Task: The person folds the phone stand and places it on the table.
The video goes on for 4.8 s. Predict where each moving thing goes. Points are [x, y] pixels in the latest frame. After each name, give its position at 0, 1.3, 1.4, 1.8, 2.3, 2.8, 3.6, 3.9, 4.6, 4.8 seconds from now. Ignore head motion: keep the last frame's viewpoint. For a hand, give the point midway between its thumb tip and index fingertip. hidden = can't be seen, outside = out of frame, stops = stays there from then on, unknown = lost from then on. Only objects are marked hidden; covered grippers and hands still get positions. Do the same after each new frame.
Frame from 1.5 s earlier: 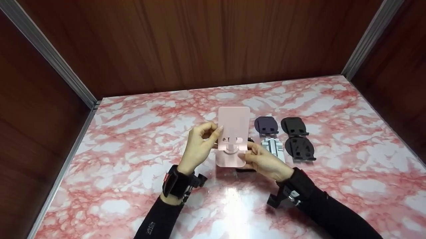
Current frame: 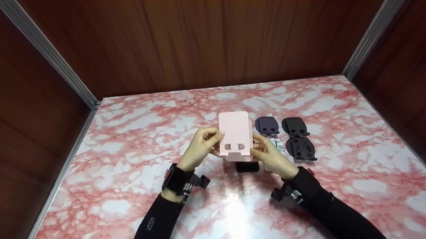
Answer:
left hand: [226, 137] [231, 136] [231, 132] [234, 127] [235, 129] [235, 129] [238, 132] stops

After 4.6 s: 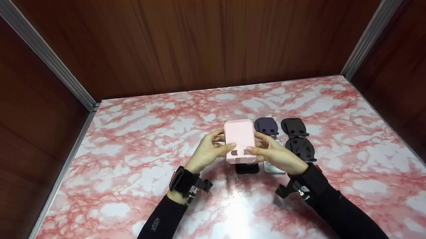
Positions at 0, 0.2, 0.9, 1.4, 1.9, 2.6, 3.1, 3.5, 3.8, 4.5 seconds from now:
pink phone stand: [240, 141] [240, 141] [239, 141] [240, 141] [240, 141] [248, 135] [247, 122] [242, 119] [240, 121] [240, 123]
left hand: [236, 135] [236, 136] [236, 138] [236, 138] [235, 135] [222, 128] [215, 133] [213, 135] stops
right hand: [251, 138] [250, 138] [247, 140] [247, 140] [248, 139] [255, 132] [255, 118] [248, 117] stops

